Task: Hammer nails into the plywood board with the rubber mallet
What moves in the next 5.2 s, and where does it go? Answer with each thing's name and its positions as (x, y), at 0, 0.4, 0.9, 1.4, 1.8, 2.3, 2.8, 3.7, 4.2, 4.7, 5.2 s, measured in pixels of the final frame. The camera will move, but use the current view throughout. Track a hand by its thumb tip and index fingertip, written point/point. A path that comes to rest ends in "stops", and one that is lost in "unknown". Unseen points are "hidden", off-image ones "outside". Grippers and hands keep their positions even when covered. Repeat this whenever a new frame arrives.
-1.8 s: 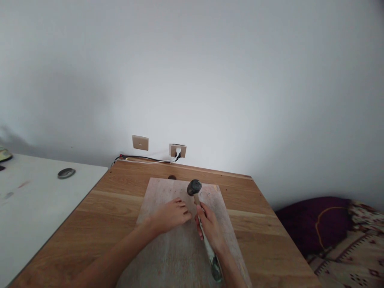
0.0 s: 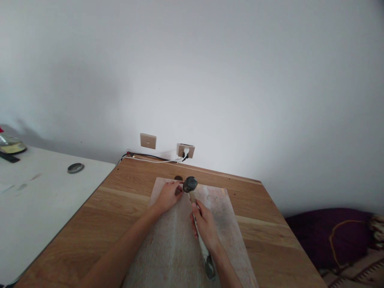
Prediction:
rubber mallet: (197, 218) (196, 219) (217, 225) (213, 231) (204, 225) (189, 218) (189, 220) (209, 230) (196, 225) (182, 219) (212, 240)
left hand: (181, 193)/(185, 185) (179, 194)/(183, 182) (197, 225)/(200, 228) (177, 188)/(181, 188) (176, 192)/(180, 192) (174, 194)/(178, 180) (173, 193)/(179, 182) (173, 189)/(177, 189) (170, 191)/(173, 190) (167, 192)/(172, 183) (168, 192)/(173, 183)
right hand: (192, 202)/(190, 212) (190, 203)/(186, 209) (214, 207)/(210, 214) (210, 213)/(206, 221) (200, 208)/(196, 215) (183, 202)/(179, 207) (184, 203)/(180, 207) (205, 211)/(202, 219) (190, 208)/(185, 210) (175, 203)/(175, 211) (208, 222)/(205, 228)

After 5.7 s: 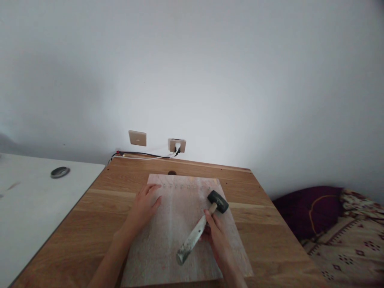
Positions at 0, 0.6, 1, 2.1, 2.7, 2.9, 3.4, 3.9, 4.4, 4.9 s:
rubber mallet: (202, 224) (201, 205) stops
plywood board: (185, 222) (185, 222) (215, 220) (213, 213) (185, 206) stops
left hand: (158, 197)/(161, 188) (142, 235)/(146, 223) (179, 241)/(187, 228) (178, 226)/(183, 220) (166, 179)/(167, 176) (170, 166)/(172, 167) (168, 172)/(171, 173) (169, 172)/(172, 175) (169, 171)/(173, 175) (172, 171)/(176, 172)
right hand: (205, 211)/(202, 214) (228, 237)/(227, 226) (259, 244)/(262, 231) (268, 250)/(268, 242) (232, 193)/(229, 190) (220, 167)/(217, 166) (213, 171)/(213, 174) (210, 175)/(211, 178) (211, 176)/(208, 176) (211, 175)/(207, 171)

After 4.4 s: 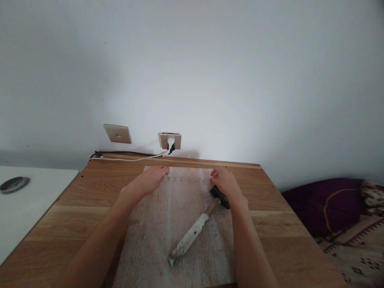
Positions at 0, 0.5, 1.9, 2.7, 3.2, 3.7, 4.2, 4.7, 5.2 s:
left hand: (160, 175)/(166, 180) (164, 175)/(170, 175) (167, 176)/(168, 181) (167, 177)/(168, 180) (170, 177)/(171, 178) (174, 178)/(175, 180) (176, 179)/(176, 181) (179, 176)/(177, 181) (169, 160)/(169, 165)
right hand: (214, 178)/(211, 177) (214, 176)/(209, 172) (204, 179)/(200, 179) (206, 179)/(200, 173) (202, 179)/(196, 173) (197, 178)/(193, 178) (192, 178)/(187, 178) (190, 178)/(186, 181) (188, 174)/(182, 174)

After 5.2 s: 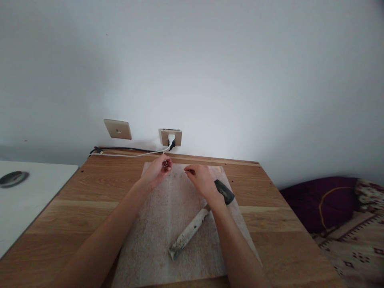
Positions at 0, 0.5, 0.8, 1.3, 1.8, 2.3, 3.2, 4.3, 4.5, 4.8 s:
bunch of small nails: (166, 164) (165, 165) (165, 166) (170, 170) (172, 172) (173, 169) (171, 168) hidden hidden hidden
left hand: (170, 157)/(170, 161) (177, 162)/(177, 164) (170, 158)/(167, 163) (178, 163)/(177, 170) (174, 176)/(178, 177) (181, 170)/(175, 172) (173, 156)/(171, 159) (230, 199)/(216, 221) (208, 171)/(195, 193) (177, 172)/(171, 189)
right hand: (188, 171)/(182, 170) (174, 172)/(167, 171) (183, 165)/(177, 164) (182, 175)/(181, 176) (187, 170)/(182, 169) (189, 167)/(184, 166) (200, 156)/(194, 152) (198, 163)/(194, 159) (191, 166)/(186, 162) (191, 165)/(187, 162)

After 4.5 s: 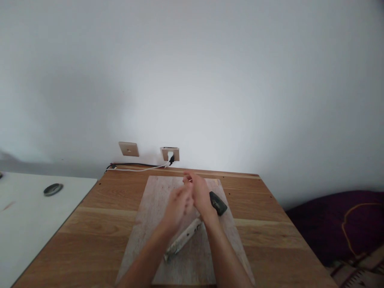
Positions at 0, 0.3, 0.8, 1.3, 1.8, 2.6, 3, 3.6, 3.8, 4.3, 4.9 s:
plywood board: (182, 225) (182, 225) (182, 225) (182, 225) (182, 225) (187, 223) (165, 220) (131, 216) (130, 216) (140, 220) (174, 230)
left hand: (192, 183)/(183, 201) (171, 183)/(166, 198) (181, 210)/(183, 211) (182, 209)/(189, 209) (174, 231)/(183, 216) (147, 264)/(151, 247) (120, 252)/(126, 239) (60, 256)/(67, 238) (61, 255)/(69, 240) (78, 259)/(88, 247) (122, 261)/(131, 249)
right hand: (186, 179)/(182, 175) (186, 178)/(183, 175) (193, 176)/(193, 171) (191, 176)/(190, 171) (195, 174)/(194, 169) (234, 254)/(236, 235) (209, 248)/(215, 233) (167, 254)/(174, 235) (168, 254)/(174, 234) (182, 248)/(191, 234) (212, 256)/(217, 240)

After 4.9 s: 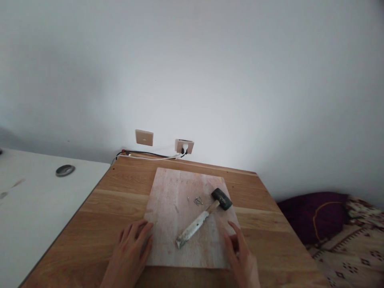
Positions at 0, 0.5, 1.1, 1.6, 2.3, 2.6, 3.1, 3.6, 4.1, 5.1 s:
rubber mallet: (205, 215) (219, 229) (239, 231) (233, 232) (233, 233) (233, 233) (237, 225) (230, 214) (228, 211) (233, 216)
left hand: (147, 237)/(153, 227) (174, 220)/(181, 217) (200, 210)/(205, 209) (208, 210)/(208, 212) (214, 184)/(215, 183) (212, 184)/(213, 184) (213, 186)/(216, 183) stops
right hand: (225, 233)/(225, 223) (215, 223)/(212, 224) (242, 240)/(239, 223) (236, 244)/(235, 226) (238, 244)/(234, 226) (238, 242)/(233, 228) (233, 215)/(227, 213) (227, 202)/(223, 199) (226, 202)/(221, 198) (231, 204)/(226, 201)

